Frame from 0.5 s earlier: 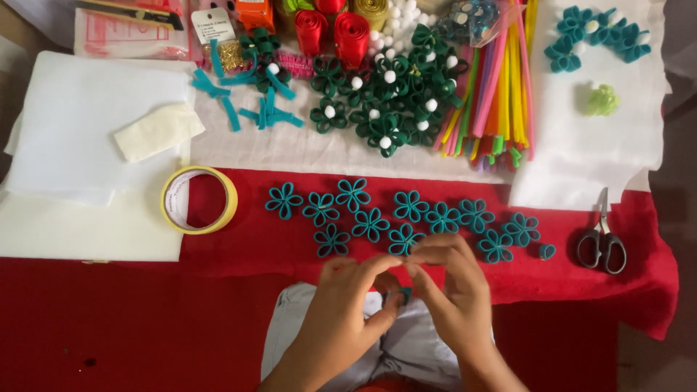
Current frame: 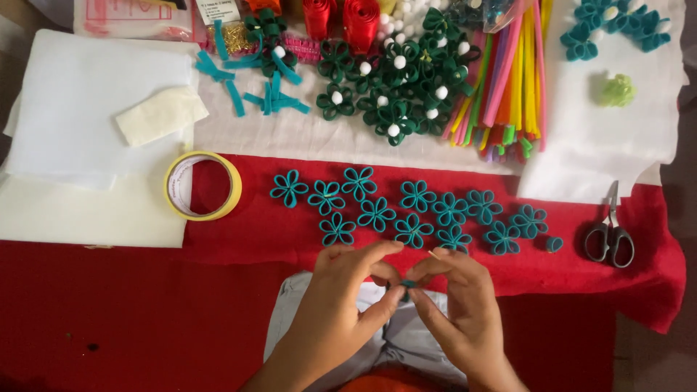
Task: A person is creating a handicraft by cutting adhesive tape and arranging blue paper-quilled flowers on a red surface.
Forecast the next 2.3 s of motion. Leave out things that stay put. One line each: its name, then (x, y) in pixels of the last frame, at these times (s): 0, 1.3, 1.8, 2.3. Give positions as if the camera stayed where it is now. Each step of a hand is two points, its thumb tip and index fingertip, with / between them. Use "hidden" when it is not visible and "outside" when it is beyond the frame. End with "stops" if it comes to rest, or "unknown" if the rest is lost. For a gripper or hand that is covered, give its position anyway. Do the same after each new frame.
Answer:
left hand: (399, 297)/(403, 247) (401, 300)/(396, 287) (398, 302)/(400, 283) (405, 298)/(407, 281)
right hand: (413, 299)/(440, 250) (415, 295)/(413, 288) (408, 294)/(413, 285) (411, 289)/(425, 284)

